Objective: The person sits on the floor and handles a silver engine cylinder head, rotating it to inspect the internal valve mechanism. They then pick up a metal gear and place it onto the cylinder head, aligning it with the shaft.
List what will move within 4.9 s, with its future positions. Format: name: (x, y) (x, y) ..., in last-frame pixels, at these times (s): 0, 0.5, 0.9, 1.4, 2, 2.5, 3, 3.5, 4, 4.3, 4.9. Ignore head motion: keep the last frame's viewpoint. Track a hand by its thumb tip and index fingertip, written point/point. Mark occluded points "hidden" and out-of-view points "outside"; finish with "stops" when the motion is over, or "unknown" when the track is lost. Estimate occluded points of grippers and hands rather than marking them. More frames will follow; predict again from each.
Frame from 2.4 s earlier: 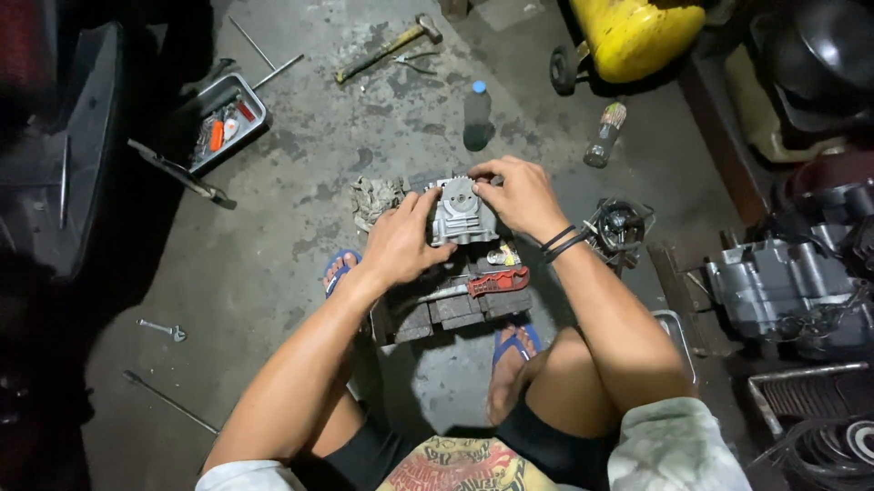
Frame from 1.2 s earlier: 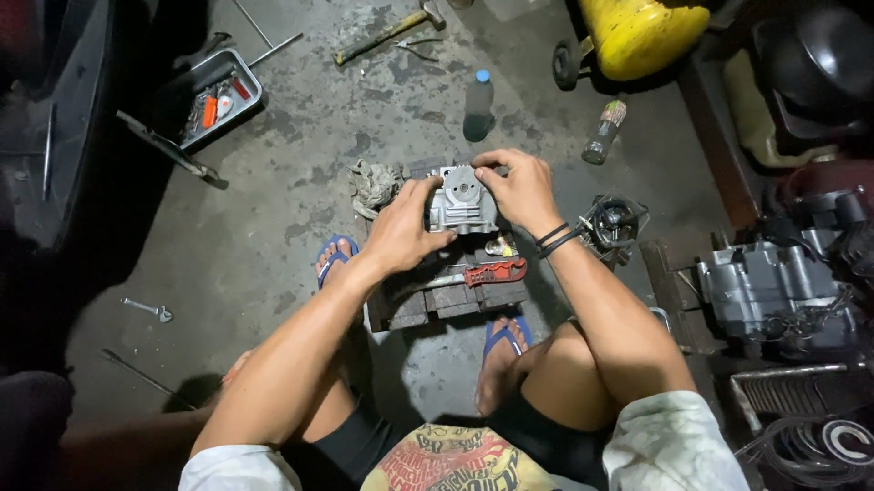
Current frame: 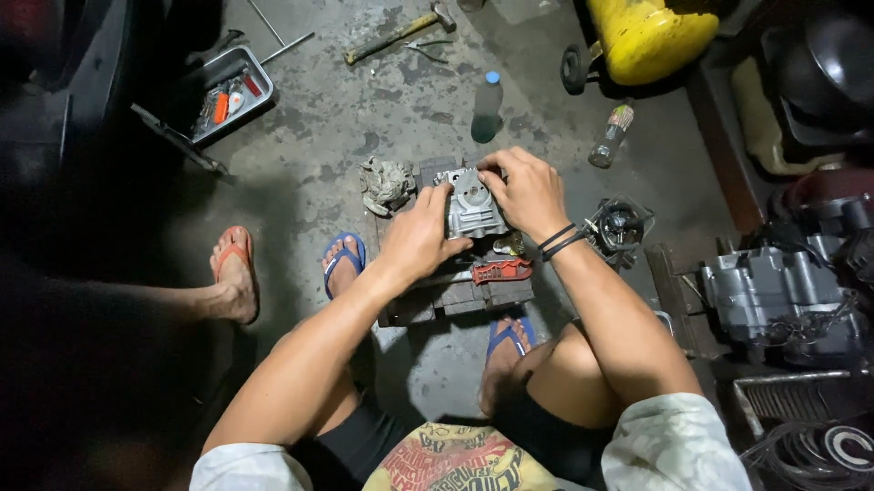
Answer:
left hand: (463, 244)/(446, 188) (458, 245)/(457, 192) (460, 245)/(459, 194) (456, 244)/(463, 194) (455, 247)/(457, 189) (455, 247)/(457, 189) (453, 251)/(460, 199) stops
right hand: (487, 178)/(485, 167) (484, 177)/(483, 167) (488, 178)/(489, 167) (493, 184)/(494, 172) (503, 183)/(515, 170) (500, 195)/(508, 175) (495, 199)/(505, 179) stops

